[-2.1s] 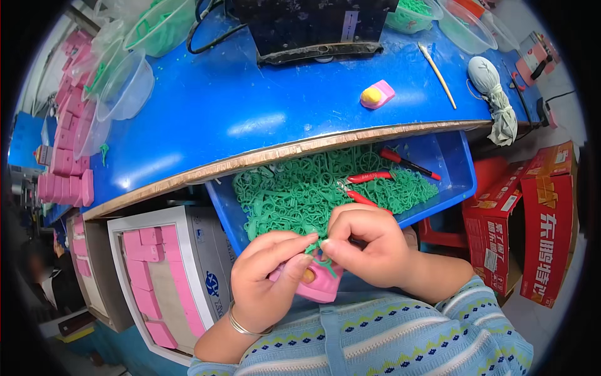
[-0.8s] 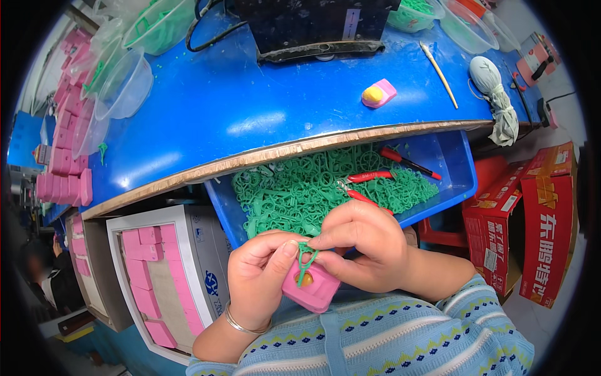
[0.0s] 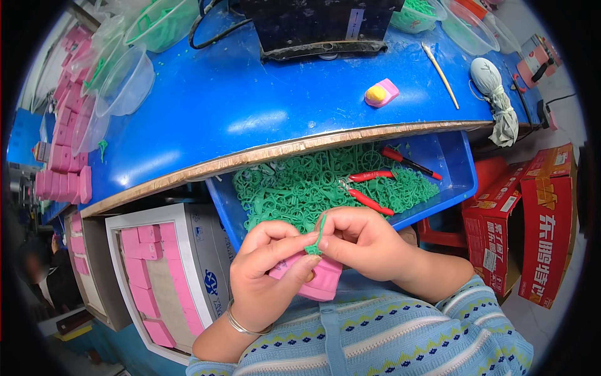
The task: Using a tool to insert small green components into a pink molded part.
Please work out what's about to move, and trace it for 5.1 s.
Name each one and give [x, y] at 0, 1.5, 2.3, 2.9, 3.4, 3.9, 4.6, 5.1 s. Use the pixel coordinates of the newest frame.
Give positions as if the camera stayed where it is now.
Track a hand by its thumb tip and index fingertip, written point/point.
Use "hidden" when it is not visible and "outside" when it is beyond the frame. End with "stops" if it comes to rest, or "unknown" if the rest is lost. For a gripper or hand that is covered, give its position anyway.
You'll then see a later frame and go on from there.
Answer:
pink rubber mold block: [310, 277] [311, 280] [321, 294] [317, 287] [316, 286] [315, 285] [317, 284] [323, 285]
small green ring-shaped component: [316, 242] [301, 238] [312, 255] [311, 251] [311, 251] [312, 252] [312, 253] [318, 258]
wooden-handled blade tool: [439, 74] [477, 145] [395, 262] [402, 278] [395, 279] [393, 280] [390, 281] [397, 251]
left hand: [314, 262]/[313, 238] [303, 252]/[309, 241] [312, 267]/[320, 257] [314, 264]/[316, 251] [314, 263]/[318, 254] [314, 261]/[318, 252] [315, 263]/[319, 254] [319, 268]/[321, 259]
right hand: [316, 244]/[321, 253] [538, 249]/[476, 186] [368, 272]/[349, 246] [342, 281]/[351, 259] [338, 285]/[346, 263] [336, 285]/[344, 264] [337, 283]/[339, 266] [345, 263]/[350, 258]

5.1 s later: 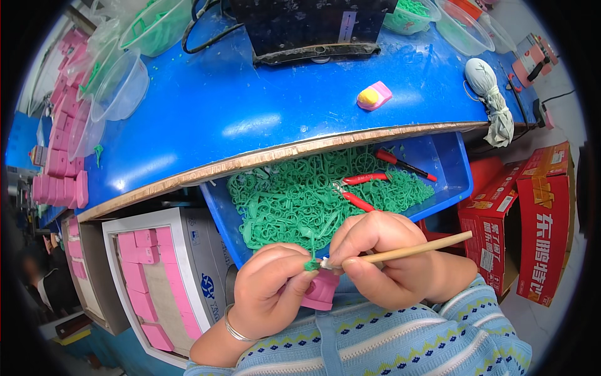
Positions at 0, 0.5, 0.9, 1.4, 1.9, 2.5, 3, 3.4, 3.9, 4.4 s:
small green ring-shaped component: [312, 261] [322, 264] [327, 264] [320, 262] [319, 264] [319, 264] [312, 261] stops
wooden-handled blade tool: [390, 255] [384, 281] [400, 282] [403, 287] [393, 294] [397, 278] [386, 306] [386, 305] [380, 305] [398, 280]
right hand: [338, 267]/[342, 262] [337, 279]/[347, 270] [349, 276]/[360, 270] [357, 272]/[362, 272] [356, 279]/[362, 275] [342, 281]/[344, 271] [334, 299]/[331, 280] [329, 305]/[333, 278] [328, 307]/[328, 277] [350, 284]/[350, 273]

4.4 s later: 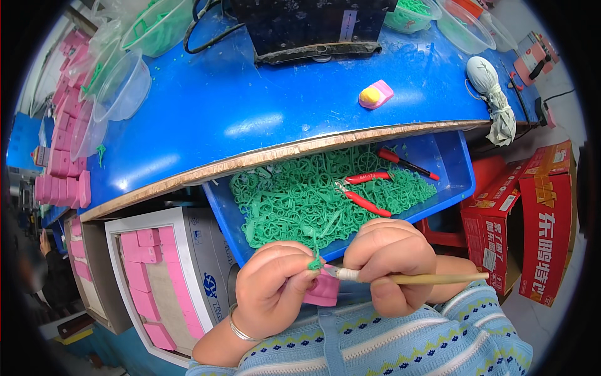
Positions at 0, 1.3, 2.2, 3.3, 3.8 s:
pink rubber mold block: [319, 289] [295, 253] stops
wooden-handled blade tool: [400, 279] [405, 243] [406, 256] [403, 251] [407, 260]
left hand: [318, 271]/[317, 260] [309, 278]/[316, 257] [307, 284]/[318, 261] [308, 282]/[319, 263] [312, 281]/[319, 262]
right hand: [352, 282]/[352, 272] [372, 248]/[366, 251] [358, 264]/[362, 260] [357, 260]/[361, 259] [356, 268]/[361, 262]

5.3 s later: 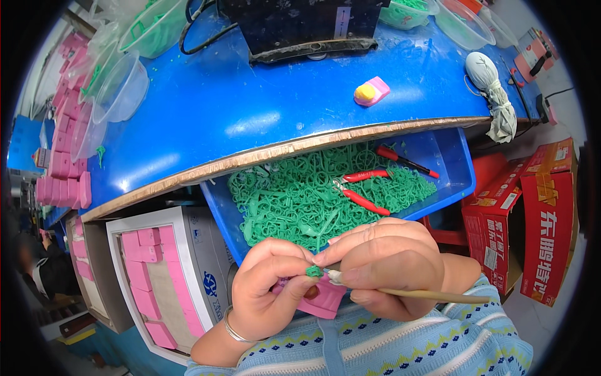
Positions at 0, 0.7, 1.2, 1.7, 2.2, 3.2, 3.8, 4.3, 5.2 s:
pink rubber mold block: [316, 295] [318, 293] [321, 300] [324, 304] [323, 302] [320, 299] [320, 299] [321, 301] [309, 306]
wooden-handled blade tool: [399, 292] [398, 278] [386, 306] [410, 297] [405, 301] [403, 303] [398, 304] [399, 284] [349, 258]
left hand: [311, 276]/[311, 269] [316, 277]/[313, 270] [318, 281]/[320, 273] [320, 286]/[320, 278] [320, 285]/[320, 277] [319, 282]/[316, 272] [320, 282]/[317, 273] [319, 282]/[318, 276] [306, 283]/[308, 276]
right hand: [333, 301]/[343, 280] [330, 284]/[337, 266] [345, 284]/[338, 283] [363, 285]/[365, 285] [355, 292]/[355, 286] [339, 302]/[364, 290] [333, 303]/[355, 286] [340, 284]/[346, 274] [335, 266]/[321, 251]

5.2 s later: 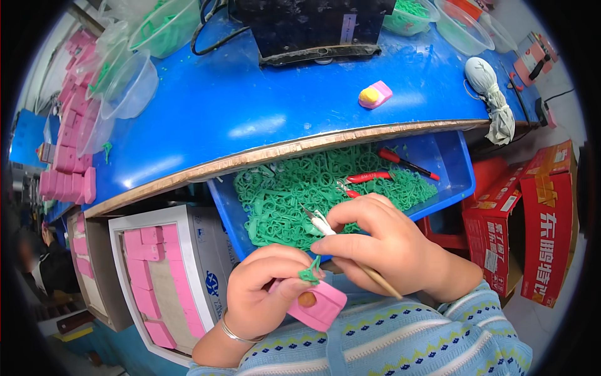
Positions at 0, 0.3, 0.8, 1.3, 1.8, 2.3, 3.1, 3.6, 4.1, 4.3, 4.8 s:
pink rubber mold block: [313, 302] [310, 300] [309, 293] [305, 290] [305, 288] [303, 286] [302, 287] [302, 288] [302, 289] [303, 289] [307, 290]
small green ring-shaped component: [311, 272] [314, 264] [315, 267] [312, 262] [313, 263] [311, 257] [310, 257] [310, 258] stops
wooden-handled blade tool: [352, 254] [356, 254] [367, 273] [361, 284] [366, 279] [400, 280] [381, 268] [382, 277] stops
left hand: [310, 279]/[312, 272] [302, 281]/[302, 263] [310, 281]/[306, 251] [304, 272]/[306, 249] [302, 270]/[302, 251] [298, 267]/[294, 244] [300, 268]/[296, 246] [300, 270]/[296, 249] [301, 270]/[295, 249] [301, 271]/[295, 250] [303, 272]/[294, 255]
right hand: [338, 262]/[325, 247] [333, 262]/[337, 250] [341, 274]/[361, 268] [329, 292]/[345, 282] [331, 290]/[342, 277] [335, 300]/[348, 279] [319, 282]/[334, 262] [319, 289]/[336, 268] stops

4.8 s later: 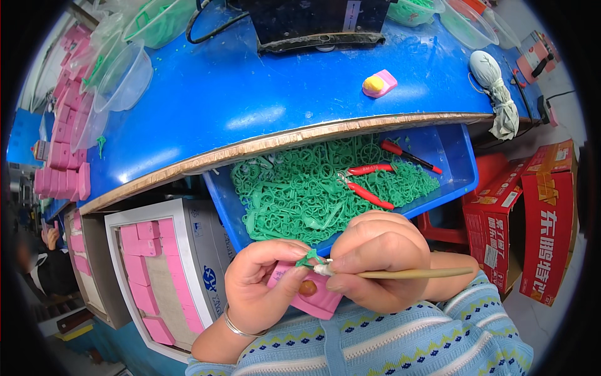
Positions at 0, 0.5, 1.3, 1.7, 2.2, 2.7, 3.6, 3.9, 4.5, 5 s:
pink rubber mold block: [308, 290] [308, 296] [310, 294] [311, 293] [311, 293] [312, 292] [303, 259] stops
small green ring-shaped component: [310, 259] [312, 269] [316, 272] [318, 273] [318, 273] [319, 273] [302, 271] stops
wooden-handled blade tool: [388, 274] [390, 282] [397, 266] [399, 258] [399, 263] [399, 255] [384, 309] [382, 309] [382, 310] [385, 305]
left hand: [304, 270]/[295, 252] [307, 279]/[300, 263] unknown
right hand: [323, 287]/[338, 268] [324, 301]/[324, 282] [332, 290]/[337, 275] [341, 289]/[342, 275] [338, 288]/[340, 277] [341, 283]/[343, 269] [340, 301]/[335, 295] [339, 301]/[333, 293] [341, 304]/[333, 295] [341, 299]/[332, 294]

